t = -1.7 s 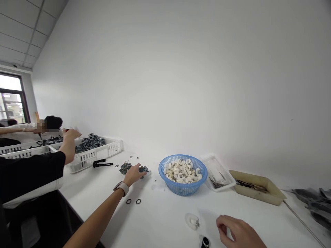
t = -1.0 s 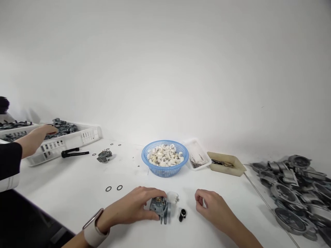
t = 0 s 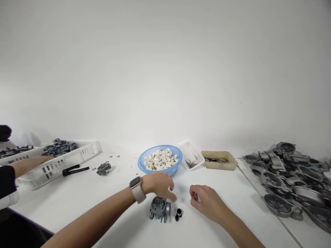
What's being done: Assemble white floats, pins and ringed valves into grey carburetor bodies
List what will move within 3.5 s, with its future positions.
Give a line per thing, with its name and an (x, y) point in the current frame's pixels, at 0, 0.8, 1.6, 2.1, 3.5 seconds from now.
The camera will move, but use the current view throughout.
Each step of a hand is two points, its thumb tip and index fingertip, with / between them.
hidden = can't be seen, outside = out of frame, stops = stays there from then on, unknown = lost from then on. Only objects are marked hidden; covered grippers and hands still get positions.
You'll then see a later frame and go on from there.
white plastic float: (165, 200) (156, 198) (161, 203) (162, 205) (163, 206)
left hand: (175, 201)/(171, 194) (157, 204)/(160, 196) (161, 213)/(159, 202) (159, 209)/(162, 202) (160, 206)/(162, 202)
right hand: (198, 198)/(195, 201) (198, 197)/(197, 200) (173, 186)/(175, 189) (160, 192)/(164, 193) (161, 205)/(161, 200)

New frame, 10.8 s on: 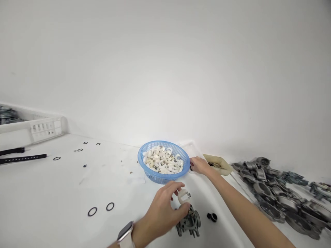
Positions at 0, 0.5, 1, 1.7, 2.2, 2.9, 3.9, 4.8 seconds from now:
white plastic float: (184, 196) (188, 212) stops
left hand: (185, 204)/(187, 191) (189, 221)/(194, 208) (187, 220)/(193, 209) (190, 220)/(196, 210) (189, 219)/(196, 212) (188, 219)/(196, 210) (190, 220)/(195, 208) (192, 222)/(194, 211)
right hand: (188, 166)/(189, 163) (191, 162)/(192, 157) (194, 160)/(194, 155) (196, 199)/(190, 181) (194, 201)/(188, 184) (193, 201)/(187, 188) (202, 218)/(189, 194) (202, 219)/(189, 197)

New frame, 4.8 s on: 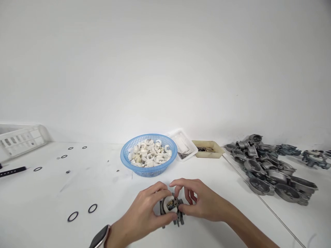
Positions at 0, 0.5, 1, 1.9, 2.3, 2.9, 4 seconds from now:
left hand: (173, 214)/(175, 202) (171, 219)/(177, 198) (171, 219)/(177, 199) (171, 215)/(176, 201) (171, 212)/(174, 201) (171, 223)/(175, 200) (174, 224)/(174, 208)
right hand: (182, 209)/(168, 189) (183, 210)/(166, 191) (183, 210)/(166, 190) (183, 209)/(167, 190) (182, 209)/(167, 190) (187, 204)/(173, 191) (176, 215)/(165, 187)

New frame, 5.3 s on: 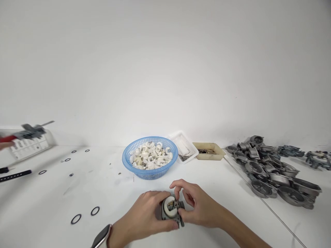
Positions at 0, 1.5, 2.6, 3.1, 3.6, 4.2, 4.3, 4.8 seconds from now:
grey carburetor body: (173, 211) (172, 212) (173, 213) (171, 215) (171, 215) (171, 215) (171, 215) (157, 204)
grey carburetor body: hidden (89, 174) (89, 174) (89, 176) (106, 169) (192, 171) (193, 178) (184, 190)
white plastic float: (170, 207) (170, 205) (170, 209) (170, 211) (170, 211) (170, 211) (170, 211) (155, 202)
left hand: (175, 226)/(175, 210) (169, 223)/(175, 193) (173, 239)/(176, 201) (93, 176)/(83, 165) (104, 180)/(104, 161) (188, 200)/(187, 164) (186, 230)/(179, 174) (162, 225)/(161, 183)
right hand: (184, 214)/(169, 191) (189, 195)/(181, 190) (186, 199)/(176, 195) (178, 192)/(176, 190) (183, 178)/(178, 176) (194, 172)/(189, 162) (190, 181)/(187, 169) (184, 201)/(178, 185)

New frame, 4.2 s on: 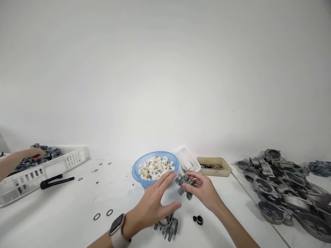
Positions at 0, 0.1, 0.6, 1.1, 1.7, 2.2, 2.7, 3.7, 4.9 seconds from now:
grey carburetor body: (167, 225) (167, 225) (156, 212) (152, 210) (148, 209) stops
grey carburetor body: (185, 183) (186, 190) (180, 202) (181, 210) (194, 211) (201, 213) (193, 214) (200, 216) (187, 222)
white plastic float: (165, 220) (165, 220) (154, 209) (150, 207) (147, 204) stops
left hand: (177, 208)/(177, 175) (173, 234)/(174, 185) (157, 230)/(161, 194) (165, 229)/(166, 198) (189, 224)/(189, 200) (195, 223)/(195, 205) (179, 220)/(188, 219) (193, 220)/(196, 211) (186, 230)/(189, 211)
right hand: (184, 183)/(183, 175) (181, 192)/(182, 181) (179, 212)/(175, 196) (178, 194)/(185, 202) (183, 177)/(185, 185) (162, 168)/(165, 166) (195, 220)/(188, 205) (166, 172)/(167, 168) (187, 213)/(181, 207)

